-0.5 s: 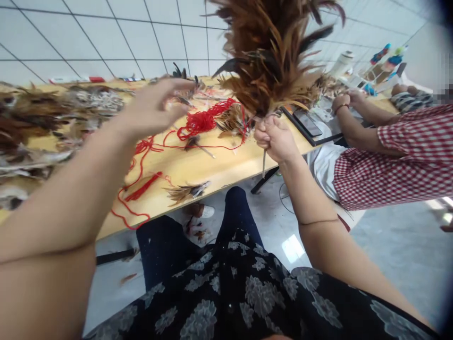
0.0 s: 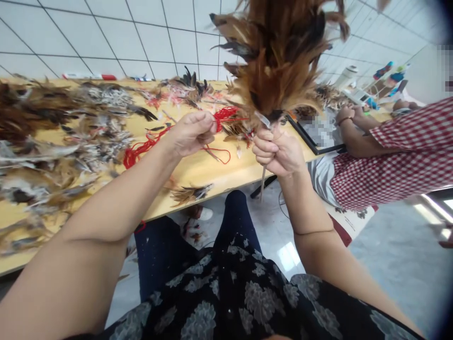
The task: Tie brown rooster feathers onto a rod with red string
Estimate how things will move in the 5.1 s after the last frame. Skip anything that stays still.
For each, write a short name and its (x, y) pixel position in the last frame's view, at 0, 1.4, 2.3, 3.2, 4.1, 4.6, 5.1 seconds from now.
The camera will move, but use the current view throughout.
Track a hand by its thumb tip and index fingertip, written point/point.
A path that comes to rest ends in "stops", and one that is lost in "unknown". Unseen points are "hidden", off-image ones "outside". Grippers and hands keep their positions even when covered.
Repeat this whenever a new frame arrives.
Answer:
rod with brown rooster feathers: (277, 57) (212, 73) (175, 81) (198, 74) (170, 67) (185, 77) (189, 80)
long red binding string: (145, 149) (138, 150) (141, 150) (149, 142) (140, 144) (145, 147) (160, 147)
left hand: (223, 114)/(212, 129) (211, 112)/(207, 133) (213, 123)/(205, 132) (204, 111)/(203, 127) (215, 119)/(207, 135) (213, 129)/(209, 138) unknown
right hand: (256, 115)/(267, 137) (220, 115)/(218, 127) (199, 126)/(212, 139) (210, 116)/(214, 127) (212, 127)/(209, 121) (203, 126)/(208, 138) (208, 124)/(208, 135)

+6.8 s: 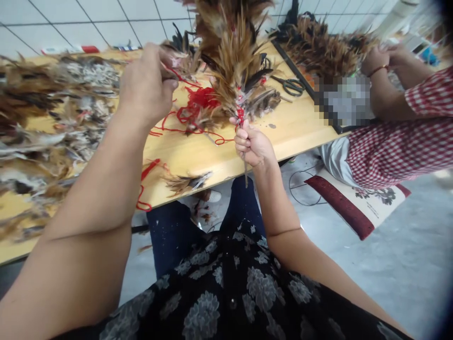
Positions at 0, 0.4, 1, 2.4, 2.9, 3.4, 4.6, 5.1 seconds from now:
rod with brown rooster feathers: (234, 49) (183, 48) (155, 54) outside (202, 4) (212, 8) (197, 96) (158, 142)
long red binding string: (161, 127) (161, 127) (161, 127) (92, 141) (95, 140) (93, 140) hidden hidden
small brown feather tuft: (185, 64) (202, 92) (210, 89) (228, 73) hidden hidden hidden hidden
left hand: (171, 84)/(173, 60) (200, 118)/(201, 116) (199, 119)/(200, 116) (216, 135)/(219, 134) (205, 114)/(203, 127) (199, 113)/(199, 126) unknown
right hand: (237, 114)/(233, 122) (212, 114)/(220, 126) (195, 120)/(205, 135) (204, 90)/(224, 118) unknown

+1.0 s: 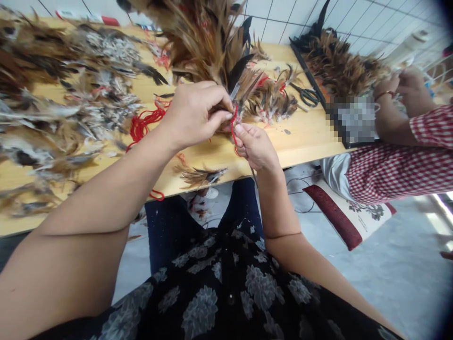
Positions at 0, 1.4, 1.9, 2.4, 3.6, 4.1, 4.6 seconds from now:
rod with brown rooster feathers: (202, 42) outside (261, 4) (263, 9) (223, 91) (176, 131) (380, 22)
small brown feather tuft: (244, 87) (274, 75) hidden hidden hidden hidden hidden
left hand: (226, 115)/(228, 112) (246, 133)/(244, 133) (238, 111)/(230, 123) (232, 109)/(228, 122) unknown
right hand: (224, 116)/(229, 132) (247, 88)/(255, 118) unknown

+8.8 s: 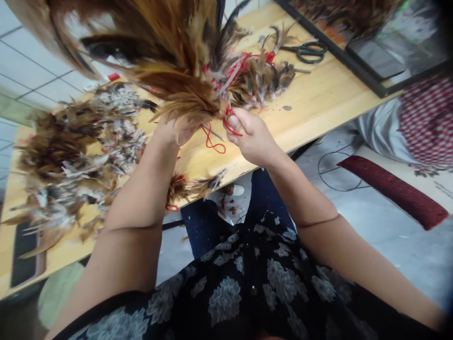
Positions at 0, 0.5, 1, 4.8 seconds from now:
rod with brown rooster feathers: (170, 47) (155, 27) (141, 78) outside
right hand: (222, 115)/(226, 130) (240, 106)/(243, 108) (237, 110)/(239, 114) (256, 57)/(264, 95)

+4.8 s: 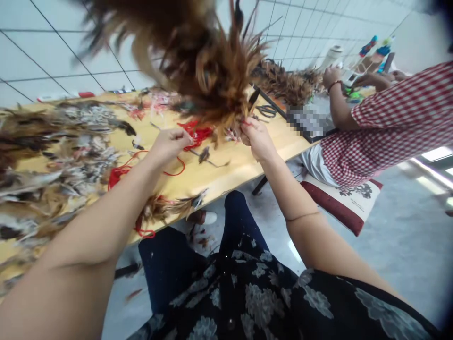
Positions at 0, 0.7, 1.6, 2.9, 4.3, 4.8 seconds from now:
rod with brown rooster feathers: (198, 57) (224, 57) (251, 77) (152, 84) (160, 67) (149, 49)
long red binding string: (127, 172) (121, 170) (136, 157) (136, 157) (136, 157) (124, 171)
small brown feather tuft: hidden hidden (228, 120) (189, 112) hidden hidden
left hand: (197, 141)/(191, 144) (197, 145)/(195, 150) (222, 137)/(224, 136) (188, 132)/(194, 134) (157, 101)/(147, 104) (209, 139)/(205, 130)
right hand: (237, 109)/(242, 132) (231, 104)/(224, 112) (235, 93)/(235, 112) (198, 132)/(202, 139) (202, 119)/(208, 131) (203, 120)/(209, 132)

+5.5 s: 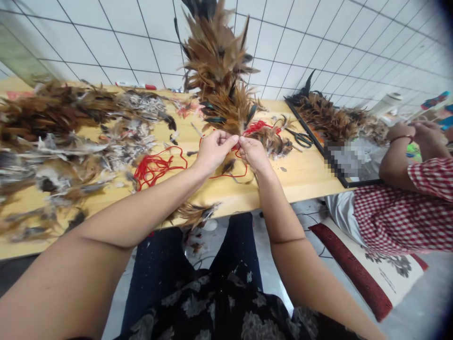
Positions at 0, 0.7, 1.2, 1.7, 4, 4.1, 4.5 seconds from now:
rod with brown rooster feathers: (219, 74) (207, 82) (236, 85) (243, 75) (312, 92) (283, 100) outside
long red binding string: (156, 167) (156, 168) (156, 168) (155, 163) (170, 109) (175, 105) (179, 114)
left hand: (238, 137)/(232, 142) (234, 134)/(229, 139) (245, 159)/(242, 147) (224, 134)/(223, 142) (151, 108)/(142, 112) (142, 103)/(135, 108) (139, 118)/(131, 119)

